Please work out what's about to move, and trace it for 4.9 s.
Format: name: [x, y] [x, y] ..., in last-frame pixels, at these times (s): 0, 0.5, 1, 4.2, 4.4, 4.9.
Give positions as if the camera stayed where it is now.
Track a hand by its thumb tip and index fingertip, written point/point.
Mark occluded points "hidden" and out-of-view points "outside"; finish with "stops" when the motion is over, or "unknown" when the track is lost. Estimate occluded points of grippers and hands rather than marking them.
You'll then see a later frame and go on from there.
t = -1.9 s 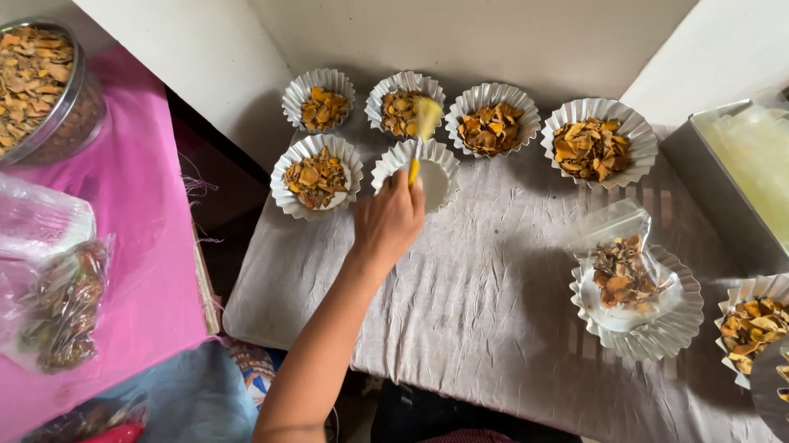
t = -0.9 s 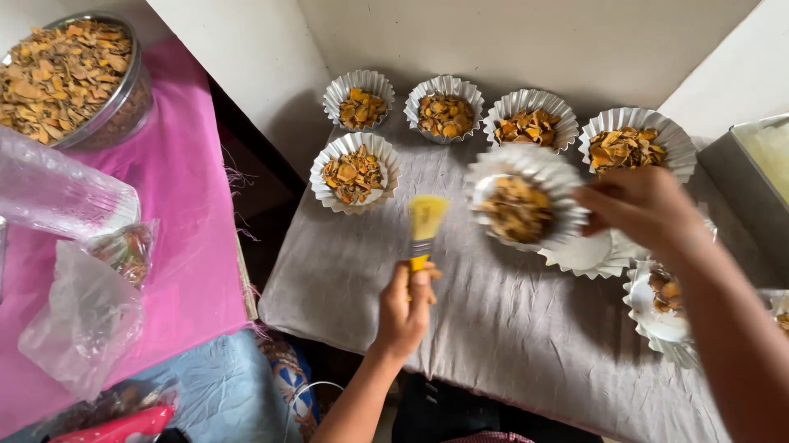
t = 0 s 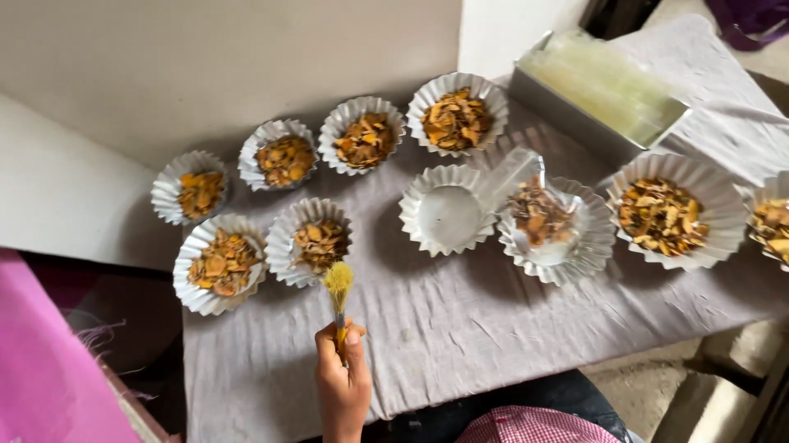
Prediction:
yellow-handled brush: [339, 314] [346, 323] [415, 358] hidden [531, 306] [449, 354]
fluted tin of turmeric slices: [773, 224] [674, 253] [591, 277] [225, 382] stops
large fluted tin of turmeric slices: [674, 212] [674, 212] hidden [517, 233] [416, 232] [386, 222]
left hand: [350, 338]/[347, 326] [356, 355]/[357, 340] [412, 390]/[405, 379] [469, 278]/[471, 266] [484, 308]/[489, 276] [431, 373]/[429, 357]

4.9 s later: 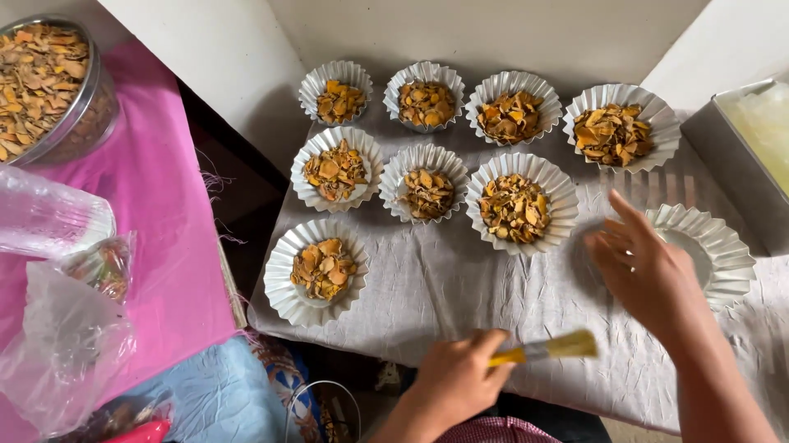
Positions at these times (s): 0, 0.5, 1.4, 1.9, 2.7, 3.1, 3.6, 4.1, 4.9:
yellow-handled brush: [533, 352] [411, 141] [414, 136] stops
empty fluted metal tin: [685, 256] [680, 266] [647, 244] [645, 238] [631, 231] [624, 234] [621, 234] [619, 221] [619, 221]
large fluted tin of turmeric slices: [521, 203] [521, 203] [521, 203] [521, 203] [521, 203] [521, 203] [514, 207] [504, 201] [504, 201]
left hand: [507, 360]/[509, 345] [409, 163]/[396, 158] [398, 213]/[379, 181] [309, 111]/[310, 119] [296, 146]/[284, 132] [414, 204]/[400, 193] [489, 252]/[479, 238] [397, 284]/[372, 257] [459, 271]/[444, 250]
right hand: [590, 245]/[611, 191] [657, 329]/[709, 279] [642, 301]/[670, 248] [640, 306]/[670, 249] [628, 307]/[650, 251] [621, 299]/[637, 251] [620, 295]/[635, 253] [622, 303]/[652, 245] [624, 298]/[651, 247]

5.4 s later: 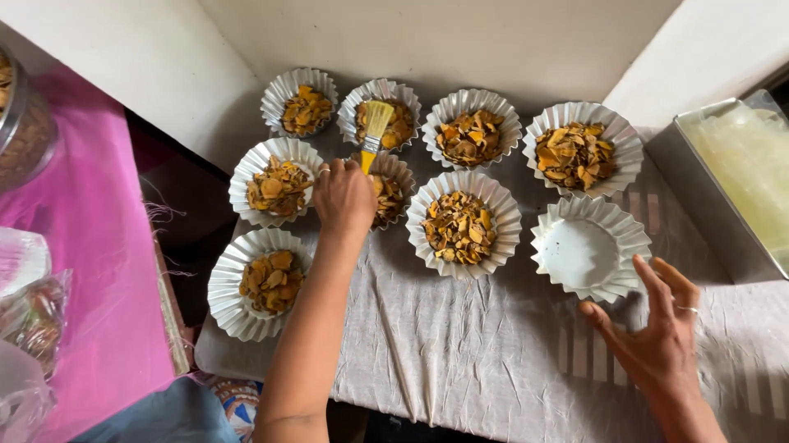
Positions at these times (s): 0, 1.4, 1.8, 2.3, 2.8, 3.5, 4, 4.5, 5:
yellow-handled brush: [370, 148] [370, 196] [388, 201] [409, 219] [379, 205] [387, 208] [395, 204] [411, 213] [392, 207]
left hand: [369, 180]/[353, 166] [382, 193]/[385, 190] [402, 198]/[402, 194] [423, 215]/[424, 209] [391, 201]/[389, 195] [410, 206]/[405, 202] [415, 203]/[403, 197] [427, 211]/[417, 205] [413, 202]/[399, 196]
right hand: [584, 320]/[632, 260] [480, 236]/[465, 235] [474, 249]/[476, 237] [485, 217]/[486, 212] [513, 231]/[506, 208] [541, 248]/[540, 232] [462, 226]/[462, 219] [520, 209]/[516, 215] [459, 225]/[463, 218]

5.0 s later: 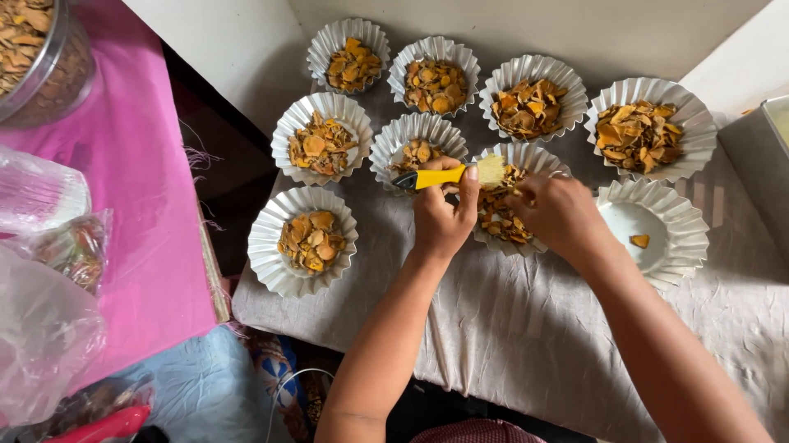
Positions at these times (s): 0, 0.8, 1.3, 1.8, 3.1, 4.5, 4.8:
yellow-handled brush: [451, 176] [477, 187] [450, 177] [467, 195] [472, 184] [459, 179] [455, 178]
left hand: [474, 173]/[459, 166] [492, 186]/[483, 178] [473, 177]/[459, 168] [491, 195]/[481, 189] [490, 184]/[489, 176] [487, 177]/[473, 169] [479, 176]/[466, 167]
right hand: [509, 202]/[513, 195] [543, 192]/[540, 195] [545, 215]/[540, 204] [532, 196]/[531, 183] [564, 196]/[548, 193] [636, 220]/[641, 211] [529, 224]/[538, 226]

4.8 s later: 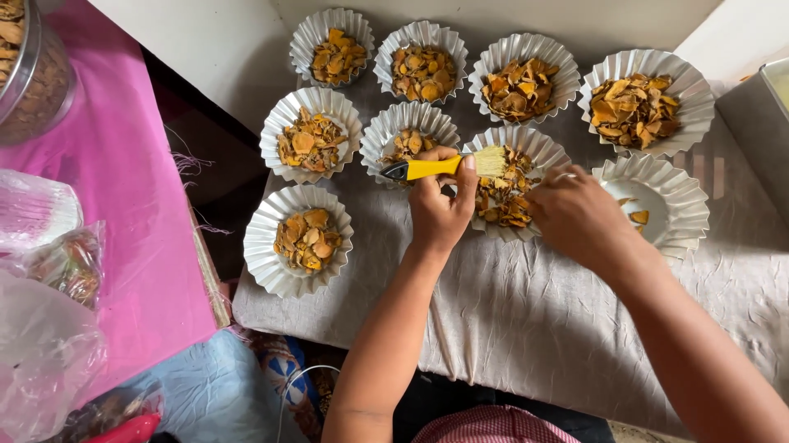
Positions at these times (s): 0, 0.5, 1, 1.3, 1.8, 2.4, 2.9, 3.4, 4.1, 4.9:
yellow-handled brush: [444, 166] [460, 186] [449, 175] [450, 174] [452, 174] [456, 173] [438, 168] [459, 179] [444, 170] [458, 174]
left hand: [469, 162]/[455, 154] [488, 183]/[473, 173] [475, 171]/[460, 163] [476, 166]/[459, 158] [476, 166]/[462, 159] [473, 172]/[468, 166] [467, 166]/[450, 155] [483, 171]/[467, 163] [466, 162]/[450, 154] [487, 173]/[473, 164]
right hand: [524, 208]/[534, 210] [533, 181]/[530, 175] [607, 192]/[605, 178] [520, 214]/[525, 211] [510, 214]/[514, 201] [561, 181]/[551, 174] [529, 182]/[524, 170] [526, 172]/[524, 169] [501, 201]/[511, 204] [534, 170]/[532, 171]

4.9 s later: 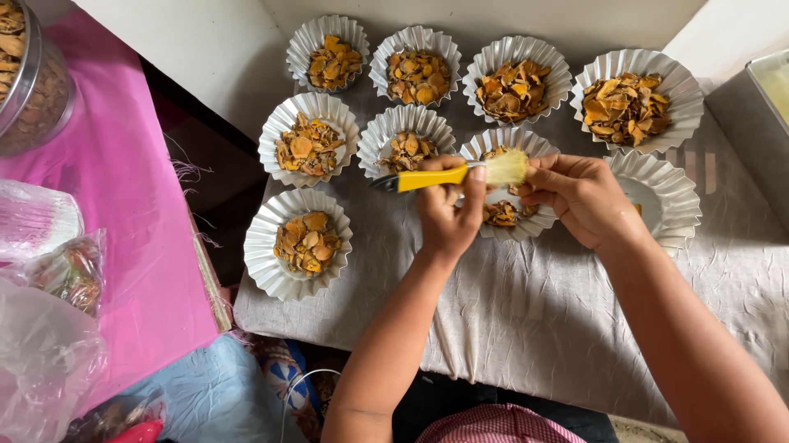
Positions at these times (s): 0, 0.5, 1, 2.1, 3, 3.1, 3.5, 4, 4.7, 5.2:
yellow-handled brush: [454, 176] [437, 169] [438, 171] [438, 170] [454, 179] [453, 173] [440, 170] [429, 169] [441, 171] [428, 164]
left hand: [482, 174]/[468, 165] [462, 166]/[446, 158] [463, 164]/[447, 158] [466, 167]/[450, 159] [483, 177]/[467, 166] [476, 172]/[466, 168] [466, 168]/[452, 160] [453, 162]/[437, 155] [472, 171]/[458, 162] [452, 161]/[436, 154]
right hand: [528, 171]/[527, 172] [612, 200]/[605, 182] [503, 198]/[499, 190] [622, 203]/[620, 190] [522, 171]/[522, 165] [543, 173]/[538, 167] [626, 201]/[623, 191] [482, 203]/[485, 188] [530, 177]/[525, 172] [536, 167]/[534, 162]

